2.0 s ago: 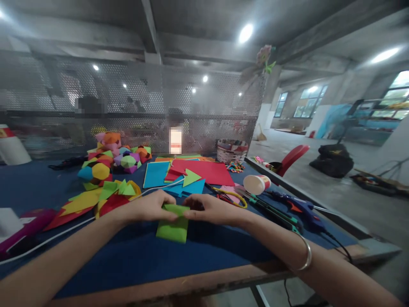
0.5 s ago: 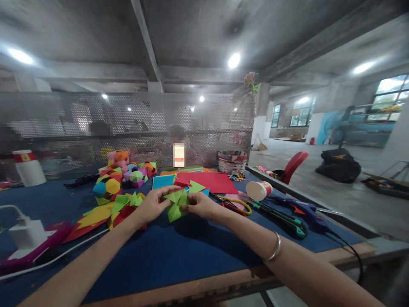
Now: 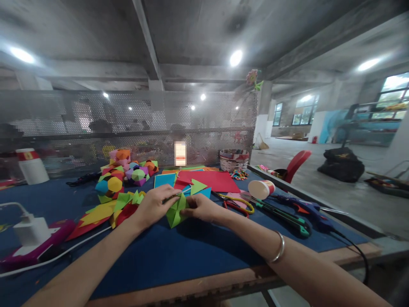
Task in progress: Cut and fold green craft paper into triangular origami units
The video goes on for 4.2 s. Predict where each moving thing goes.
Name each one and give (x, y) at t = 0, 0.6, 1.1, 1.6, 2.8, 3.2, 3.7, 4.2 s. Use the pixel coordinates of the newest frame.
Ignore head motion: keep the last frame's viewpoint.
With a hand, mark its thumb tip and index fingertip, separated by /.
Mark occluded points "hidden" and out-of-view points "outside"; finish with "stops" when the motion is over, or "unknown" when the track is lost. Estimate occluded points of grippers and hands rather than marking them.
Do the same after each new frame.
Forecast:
small folded green origami unit: (176, 210) (174, 213) (174, 210) (181, 194) (184, 192) (185, 193) (184, 196) (183, 203)
left hand: (182, 196)/(181, 195) (179, 192)/(178, 193) (176, 190)/(177, 192) (181, 197)/(182, 196) (177, 189)/(175, 185) (181, 194)/(179, 189) (179, 193)/(174, 197) (184, 199)/(183, 192)
right hand: (175, 213)/(177, 214) (177, 214)/(180, 215) (178, 209)/(187, 212) (184, 192)/(183, 191) (184, 193)/(183, 195) (183, 192)/(183, 193) (179, 198)/(180, 199) (183, 208)/(187, 209)

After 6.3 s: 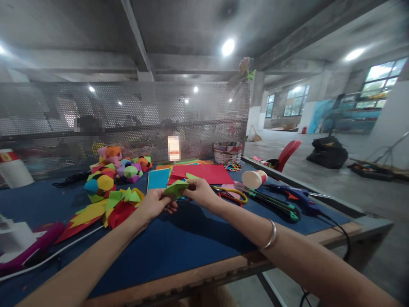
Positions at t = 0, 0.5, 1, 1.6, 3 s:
small folded green origami unit: (176, 189) (176, 196) (171, 201) (165, 196) (171, 194)
left hand: (175, 192)/(176, 190) (177, 194)/(177, 193) (172, 187)/(172, 185) (169, 186)/(171, 186) (173, 186)/(175, 186)
right hand: (179, 192)/(181, 194) (174, 193)/(176, 194) (178, 200)/(181, 203) (178, 201)/(168, 196) (175, 194)/(176, 192)

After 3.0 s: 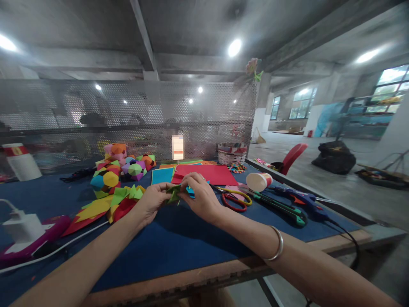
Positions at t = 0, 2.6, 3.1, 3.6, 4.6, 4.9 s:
small folded green origami unit: (175, 193) (181, 190) (181, 189) (179, 193) (174, 195) (155, 192)
right hand: (179, 193)/(180, 190) (181, 192)/(185, 195) (180, 191)/(181, 189) (182, 197)/(184, 198) (181, 196)/(183, 202) (193, 176)/(195, 177)

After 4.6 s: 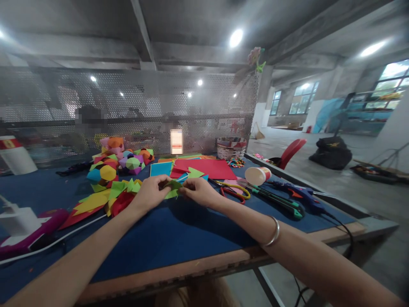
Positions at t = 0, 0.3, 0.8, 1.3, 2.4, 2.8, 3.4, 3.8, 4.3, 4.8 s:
small folded green origami unit: (173, 188) (153, 186) (137, 188) (137, 188) (137, 188) (137, 188) (137, 188) (137, 188) hidden hidden
creased green paper square: (194, 173) (193, 175) (193, 174) (195, 172) (171, 187) (173, 189) (170, 172) (178, 196) (168, 183) (169, 170)
left hand: (175, 185)/(172, 183) (157, 182)/(154, 176) (173, 184)/(172, 175) (182, 189)/(181, 185) (171, 173)/(173, 174) (172, 176)/(174, 177) (164, 166)/(165, 166) (175, 182)/(175, 185) (165, 172)/(166, 172) (164, 165)/(167, 166)
right hand: (179, 190)/(182, 196) (192, 170)/(194, 171) (197, 173)/(199, 168) (199, 171)/(202, 168) (177, 173)/(193, 181) (181, 172)/(194, 180) (182, 180)/(193, 185) (178, 183)/(184, 180) (182, 180)/(188, 182) (181, 178)/(186, 184)

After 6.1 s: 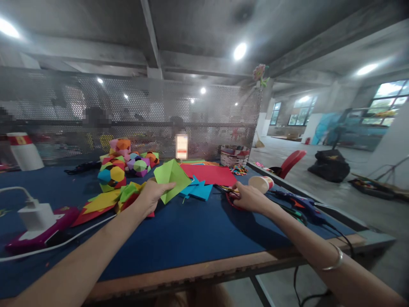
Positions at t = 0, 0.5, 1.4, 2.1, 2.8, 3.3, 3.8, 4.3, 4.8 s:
red and yellow scissors: (230, 193) (198, 175) (202, 187) stops
left hand: (173, 173)/(173, 173) (166, 167)/(167, 167) (171, 168)/(170, 166) (171, 168)/(170, 167) (169, 167)/(169, 167) (169, 167)/(168, 166) (171, 169)/(170, 168) (171, 169)/(171, 167) (174, 169)/(173, 168)
right hand: (231, 196)/(233, 191) (189, 177)/(192, 176) (192, 192)/(200, 183) (193, 192)/(200, 184) (194, 190)/(201, 185) (194, 190)/(201, 186) (194, 190)/(201, 187) (191, 193)/(201, 187) (191, 192)/(202, 185)

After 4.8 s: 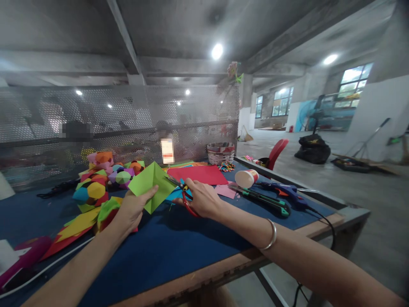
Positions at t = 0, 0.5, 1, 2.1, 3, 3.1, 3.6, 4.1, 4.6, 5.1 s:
creased green paper square: (152, 186) (154, 187) (154, 187) (156, 188) (156, 218) (158, 216) (157, 213) (158, 216) stops
red and yellow scissors: (183, 191) (183, 191) (183, 191) (191, 187) (184, 197) (183, 197) (181, 198) stops
left hand: (153, 177)/(153, 176) (164, 185)/(156, 175) (153, 176)/(155, 176) (158, 180)/(158, 179) (163, 197)/(164, 198) (162, 194)/(164, 197) (161, 190)/(163, 192) (163, 193)/(165, 193) stops
right hand: (173, 198)/(185, 189) (174, 197)/(186, 189) (176, 196)/(186, 190) (178, 183)/(187, 191) (172, 204)/(180, 206) (170, 204)/(179, 205) (171, 213)/(179, 193) (183, 200)/(182, 192) stops

